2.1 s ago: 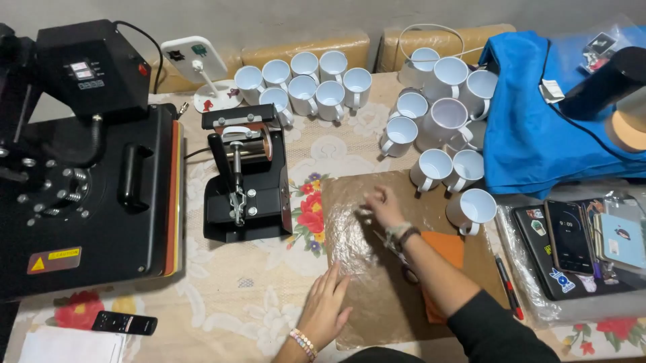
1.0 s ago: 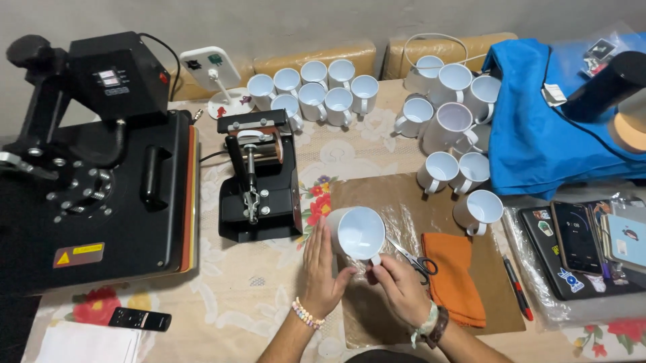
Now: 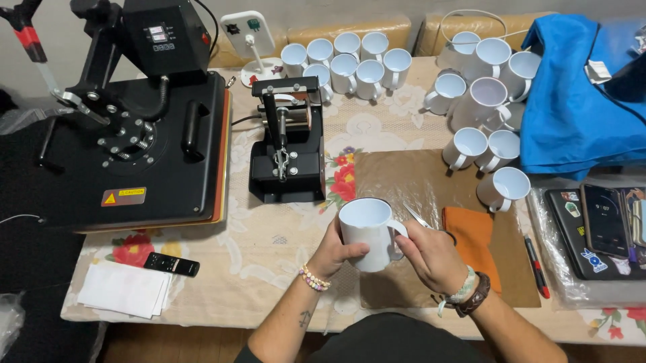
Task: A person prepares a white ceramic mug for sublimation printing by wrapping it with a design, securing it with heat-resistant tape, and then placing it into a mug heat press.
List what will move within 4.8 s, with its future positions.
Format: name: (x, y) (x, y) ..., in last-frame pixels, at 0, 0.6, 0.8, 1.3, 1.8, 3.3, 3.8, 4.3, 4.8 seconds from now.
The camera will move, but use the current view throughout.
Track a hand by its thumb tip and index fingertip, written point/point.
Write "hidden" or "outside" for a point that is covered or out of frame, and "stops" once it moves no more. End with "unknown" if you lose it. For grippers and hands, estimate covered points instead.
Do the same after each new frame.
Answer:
white ceramic mug: (367, 234) (348, 243) (344, 243) (350, 243) (370, 290) (352, 243) (351, 257) (351, 245) (357, 238)
orange cloth: (471, 244) (471, 244) (471, 244) (471, 244) (471, 244) (471, 244) (471, 244) (471, 249) (467, 226)
left hand: (371, 249)/(361, 205) (317, 236)/(380, 212) (313, 241)/(377, 216) (362, 286)/(341, 206) (366, 293)/(365, 259) (358, 275)/(354, 221) (369, 278)/(322, 224) (353, 256)/(333, 227) (376, 260)/(337, 216)
right hand: (401, 240)/(403, 240) (374, 288)/(383, 247) (382, 296)/(379, 251) (411, 271)/(401, 244) (434, 275)/(421, 260) (385, 293)/(383, 277) (408, 277)/(397, 268) (433, 209)/(452, 193) (451, 231)/(469, 224)

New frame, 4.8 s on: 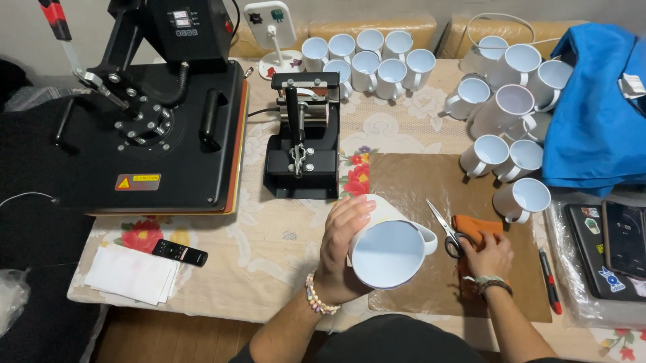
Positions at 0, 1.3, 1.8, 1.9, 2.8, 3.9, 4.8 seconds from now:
white ceramic mug: (388, 245) (375, 221) (383, 228) (384, 226) (392, 227) (381, 215) (388, 223)
orange cloth: (478, 234) (390, 226) (399, 227) (400, 225) (402, 229) (401, 228) (404, 258)
left hand: (400, 266)/(364, 220) (387, 239)/(378, 200) (390, 251)/(387, 205) (391, 250)/(381, 203) (390, 261)/(389, 202) (386, 237)/(399, 198) (374, 237)/(412, 214)
right hand: (463, 238)/(481, 232) (421, 251)/(391, 224) (412, 228)/(408, 209) (399, 244)/(416, 193) (416, 231)/(402, 216) (394, 240)/(403, 225) (389, 240)/(390, 247)

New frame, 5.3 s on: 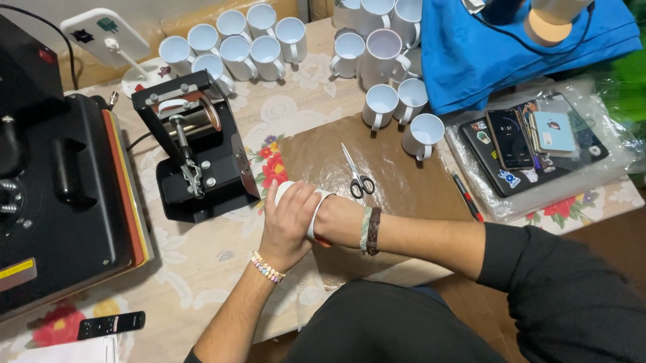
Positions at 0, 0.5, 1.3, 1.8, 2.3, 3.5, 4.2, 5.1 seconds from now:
white ceramic mug: (304, 208) (305, 206) (278, 221) (275, 235) (299, 228) (296, 213) (295, 237) (301, 244)
orange cloth: (322, 241) (324, 238) (336, 175) (319, 230) stops
left hand: (299, 229)/(323, 192) (306, 227)/(323, 190) (302, 228)/(241, 206) (303, 252)/(232, 217) (252, 240)/(288, 198) (301, 250)/(249, 186) (288, 269)/(290, 207) (305, 250)/(281, 190)
right hand: (316, 219)/(314, 219) (310, 227)/(314, 215) (402, 175)/(377, 144) (361, 197)/(368, 161) (324, 216)/(322, 222) (322, 232)/(327, 236) (328, 300)/(331, 208) (316, 283)/(298, 237)

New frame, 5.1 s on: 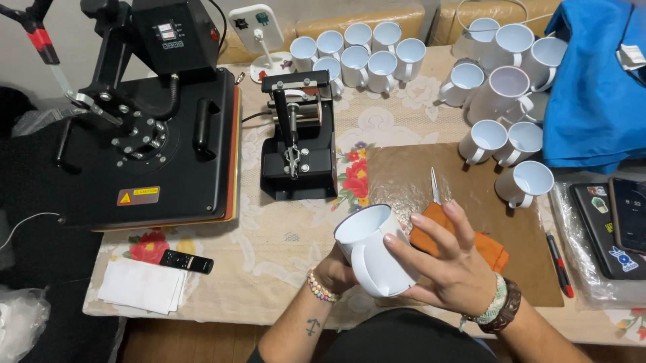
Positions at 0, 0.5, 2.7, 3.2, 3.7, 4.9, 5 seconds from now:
white ceramic mug: (376, 251) (372, 206) (381, 204) stops
orange cloth: (459, 242) (449, 236) (388, 262) (387, 262) (389, 262) (486, 276) (478, 276)
left hand: (384, 257)/(373, 195) (386, 233)/(358, 188) (355, 264)/(350, 259) (357, 266)/(348, 264) (359, 265)/(349, 261) (437, 263)/(446, 255) (428, 260)/(431, 252)
right hand: (393, 291)/(392, 242) (437, 242)/(457, 214) unknown

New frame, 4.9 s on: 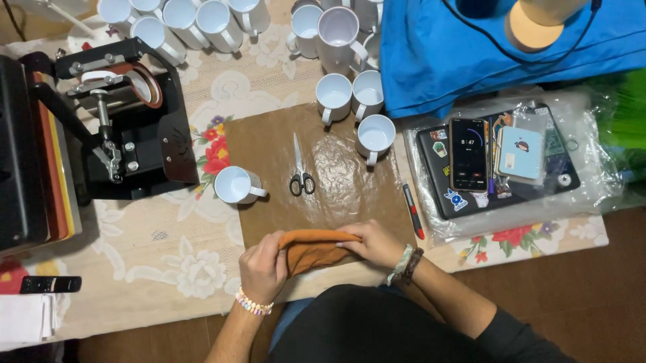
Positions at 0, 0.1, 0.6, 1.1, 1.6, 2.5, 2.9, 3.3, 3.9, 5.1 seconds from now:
white ceramic mug: (236, 186) (236, 186) (236, 186) (236, 186) (236, 186) (249, 181) (241, 186) (243, 183) (245, 182) (250, 183)
orange cloth: (316, 250) (314, 249) (287, 259) (261, 240) (259, 228) (238, 241) stops
black-handled scissors: (300, 169) (300, 169) (300, 169) (300, 169) (293, 171) (272, 174) (272, 174) (272, 174) (272, 174) (291, 168)
left hand: (276, 243)/(284, 234) (271, 242)/(274, 232) (242, 256)/(242, 260) (220, 242)/(213, 232) (237, 260)/(231, 241) (263, 199)/(260, 197) (247, 209)/(230, 173) (248, 206)/(223, 162) (243, 206)/(234, 169) (233, 223)/(217, 196)
right hand: (336, 243)/(328, 236) (342, 238)/(333, 232) (322, 242)/(322, 232) (301, 224)/(314, 217) (300, 190)/(306, 178) (258, 199)/(258, 198) (267, 194)/(264, 191) (259, 196)/(258, 194) (248, 198)/(253, 196) (300, 188)/(301, 178)

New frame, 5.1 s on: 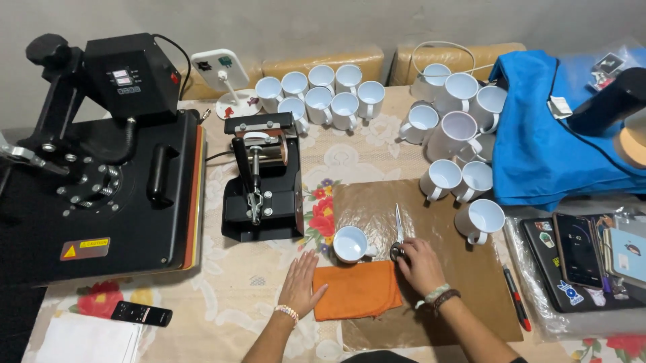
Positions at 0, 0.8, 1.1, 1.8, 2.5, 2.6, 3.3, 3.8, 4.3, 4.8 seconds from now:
white ceramic mug: (350, 245) (359, 247) (354, 257) (354, 239) (343, 258) (342, 260) (341, 284) (337, 283) (342, 282) (339, 267)
left hand: (328, 283)/(317, 253) (327, 288)/(317, 262) (327, 288)/(317, 262) (325, 280)/(313, 257) (327, 298)/(339, 293) (327, 308)/(339, 299) (330, 291)/(337, 293) (340, 289)/(309, 238) (351, 280)/(309, 234) (346, 281)/(302, 233)
right hand: (399, 258)/(398, 247) (371, 274)/(371, 272) (375, 273)/(371, 269) (367, 254)/(361, 265) (367, 298)/(365, 299) (366, 299)/(364, 300) (365, 280)/(361, 303) (364, 283)/(364, 307) (367, 277)/(368, 301) (364, 276)/(362, 297)

